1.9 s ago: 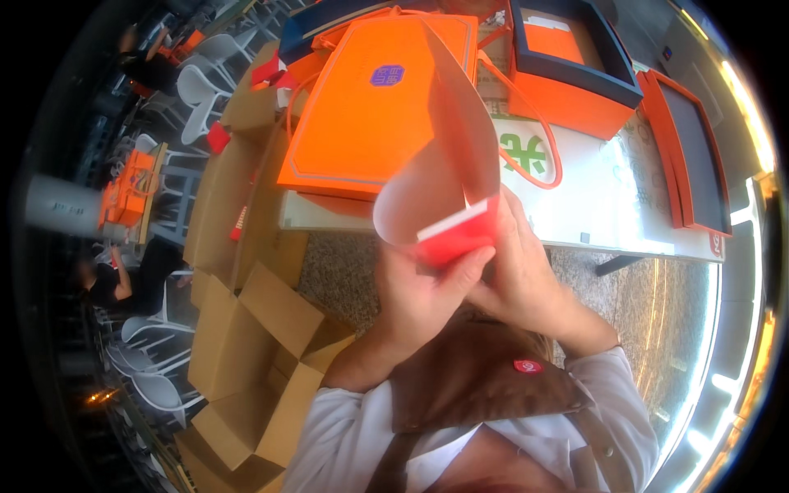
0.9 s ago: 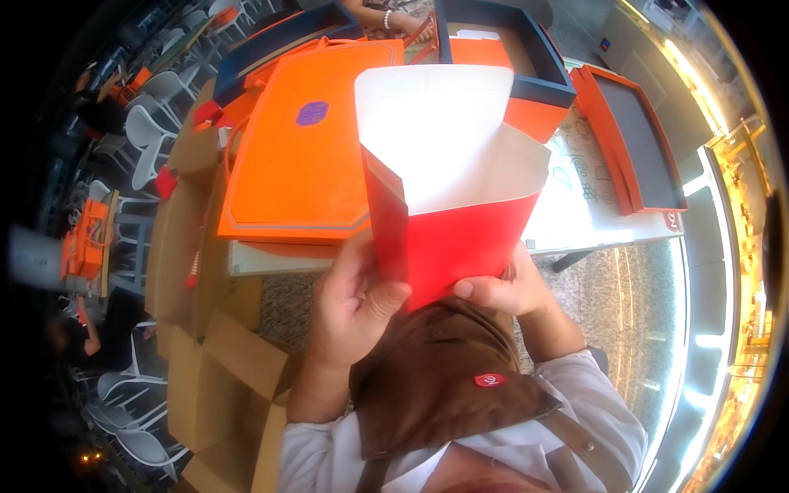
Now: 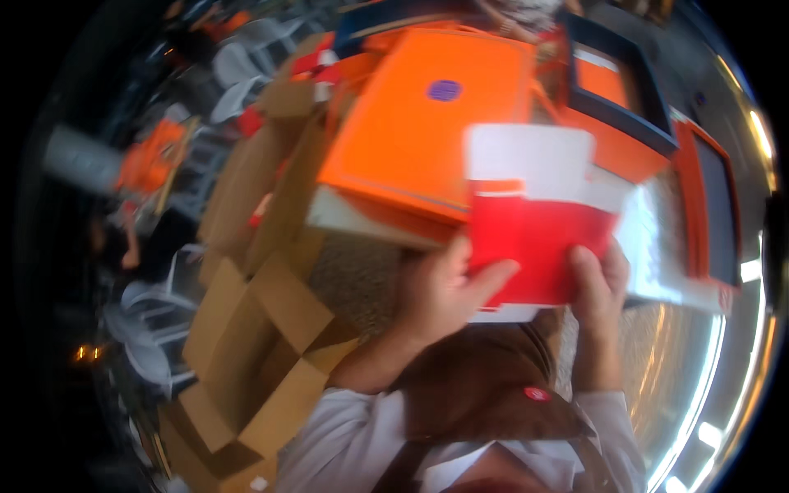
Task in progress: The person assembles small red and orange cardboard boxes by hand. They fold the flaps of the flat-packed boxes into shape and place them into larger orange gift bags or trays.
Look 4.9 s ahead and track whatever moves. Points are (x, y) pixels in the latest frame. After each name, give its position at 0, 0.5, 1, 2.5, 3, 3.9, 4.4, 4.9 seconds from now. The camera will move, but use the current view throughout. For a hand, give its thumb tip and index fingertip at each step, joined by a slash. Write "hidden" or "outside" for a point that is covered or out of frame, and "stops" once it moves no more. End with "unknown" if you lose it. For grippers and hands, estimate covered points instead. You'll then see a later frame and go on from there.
small red cardboard box: (536, 228) (548, 232) (538, 213) (575, 215) (591, 225) (579, 236) (571, 247) (572, 254)
left hand: (505, 269)/(499, 236) (522, 283)/(522, 240) (508, 276)/(507, 244) (560, 266)/(532, 177) (574, 249)/(557, 172) (576, 264)/(547, 184) (559, 250)/(552, 212) (561, 245)/(552, 231)
right hand: (575, 251)/(569, 227) (606, 235)/(585, 218) (566, 255)/(568, 226) (588, 274)/(600, 222) (616, 251)/(635, 205) (589, 252)/(621, 212) (591, 246)/(604, 224) (612, 240)/(603, 240)

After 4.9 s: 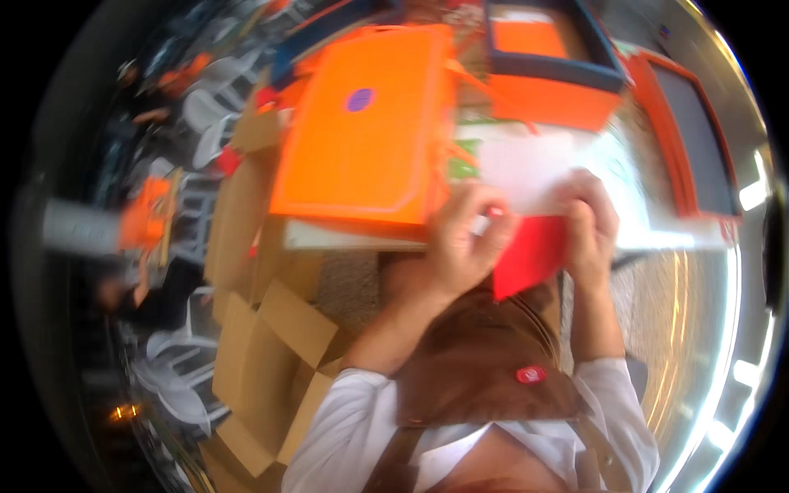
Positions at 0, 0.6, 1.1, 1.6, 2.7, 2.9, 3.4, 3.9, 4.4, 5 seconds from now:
small red cardboard box: (528, 224) (539, 219) (539, 220) (527, 235) (516, 297) (509, 288) (513, 284) (508, 271) (494, 271) (485, 266)
left hand: (512, 218)/(501, 205) (536, 229)/(521, 213) (524, 212)/(510, 214) (507, 222)/(493, 185) (520, 232)/(535, 225) (511, 227)/(518, 215) (503, 226)/(507, 215) (481, 282)/(481, 228) (477, 279)/(464, 227) (471, 279)/(462, 216)
right hand: (569, 200)/(564, 201) (594, 183)/(576, 201) (589, 187)/(575, 173) (559, 178)/(563, 154) (559, 214)/(560, 221) (554, 220)/(553, 228) (537, 241)/(535, 226) (548, 223)/(543, 200) (539, 250)/(516, 226) (527, 253)/(506, 229)

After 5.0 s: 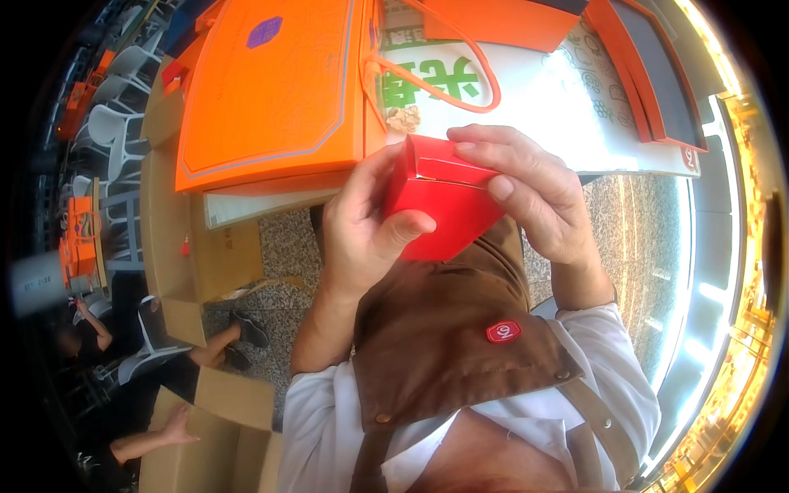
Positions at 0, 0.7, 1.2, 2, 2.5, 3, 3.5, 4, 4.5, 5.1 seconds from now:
small red cardboard box: (444, 203) (441, 213) (445, 219) (381, 250) (295, 278) (263, 277) (270, 269) (259, 273) (262, 258) (286, 284)
left hand: (430, 223)/(402, 147) (432, 235)/(407, 167) (448, 219)/(407, 150) (352, 230)/(333, 206) (260, 270)/(254, 241) (215, 282)/(220, 251) (229, 263)/(239, 232) (221, 277)/(234, 238) (233, 298)/(225, 275) (253, 315)/(235, 282)
right hand: (495, 181)/(464, 154) (497, 176)/(472, 171) (500, 188)/(470, 159) (404, 204)/(391, 165) (295, 230)/(284, 211) (299, 308)/(272, 217) (257, 259)/(238, 228) (231, 264)/(217, 235) (315, 255)/(295, 252) (313, 252)/(288, 249)

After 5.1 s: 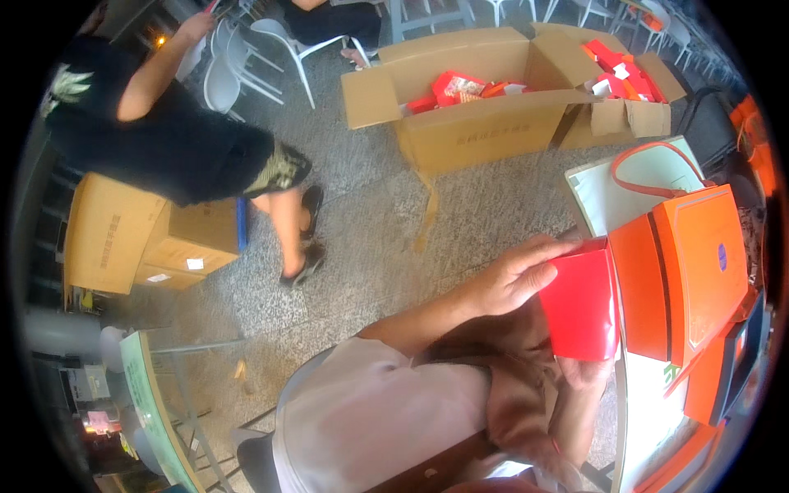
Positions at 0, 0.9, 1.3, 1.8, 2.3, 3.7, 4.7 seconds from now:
small red cardboard box: (582, 303) (533, 239) (463, 69) hidden hidden hidden hidden
small orange cardboard box: hidden hidden (741, 345) (741, 345) (741, 345) (728, 364) (699, 398)
left hand: (554, 271)/(574, 243) (490, 203)/(491, 188) (429, 65)/(429, 70) (475, 152)/(457, 135) (513, 153)/(511, 137) (632, 356)/(640, 335) (653, 402)/(693, 351)
right hand: (610, 326)/(596, 291) (569, 342)/(562, 325) (576, 349)/(568, 337) (569, 358)/(561, 344) (634, 406)/(633, 393) (727, 371)/(727, 371) (659, 418)/(686, 410)

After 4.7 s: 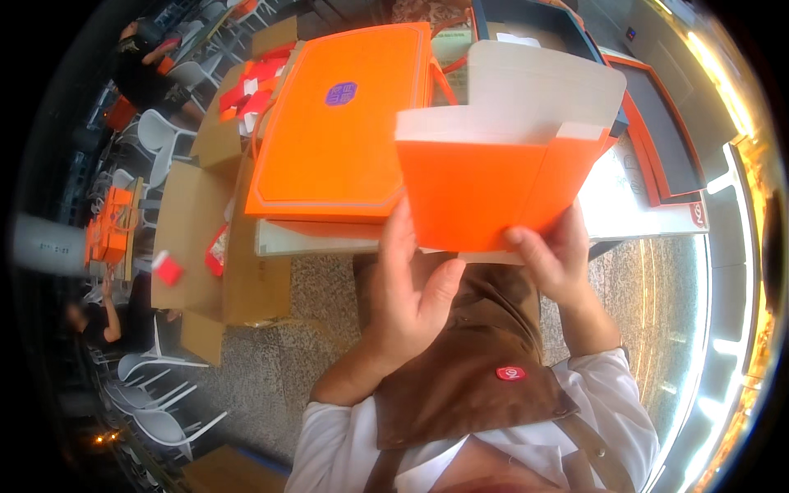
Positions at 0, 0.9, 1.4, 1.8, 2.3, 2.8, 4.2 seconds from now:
small orange cardboard box: (499, 173) (522, 202) (513, 225) (522, 243) (514, 227) (493, 226) (503, 232)
left hand: (461, 266)/(410, 194) (499, 299)/(463, 219) (485, 283)/(471, 243) (485, 288)/(483, 239) (468, 278)/(466, 224) (462, 278)/(410, 206) (488, 255)/(444, 195)
right hand: (513, 235)/(531, 174) (496, 298)/(501, 224) (529, 303)/(516, 232) (536, 271)/(557, 182) (534, 294)/(536, 194) (494, 294)/(500, 212) (532, 236)/(537, 202)

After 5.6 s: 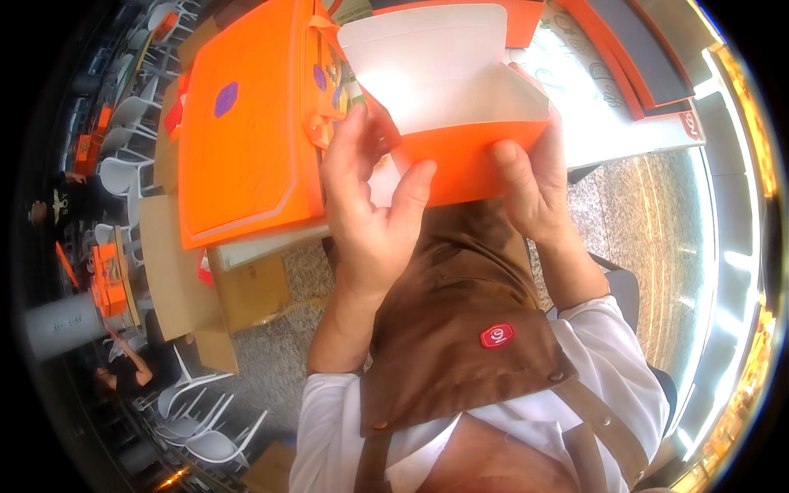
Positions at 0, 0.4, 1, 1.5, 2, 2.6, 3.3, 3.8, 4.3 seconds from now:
small orange cardboard box: (456, 129) (434, 151) (416, 263) (418, 260) (421, 269) (422, 272) (420, 274) (430, 275) (430, 273)
left hand: (432, 170)/(353, 110) (428, 188)/(347, 116) (388, 263)/(382, 242) (384, 245)/(384, 241) (383, 249)/(388, 246) (403, 268)/(363, 209) (381, 267)/(371, 219) (393, 247)/(383, 225) (410, 265)/(384, 214)
right hand: (496, 150)/(513, 74) (489, 178)/(489, 89) (449, 239)/(446, 231) (478, 163)/(457, 176) (466, 134)/(448, 150) (465, 245)/(424, 215) (462, 252)/(424, 232) (458, 232)/(434, 216) (456, 216)/(439, 212)

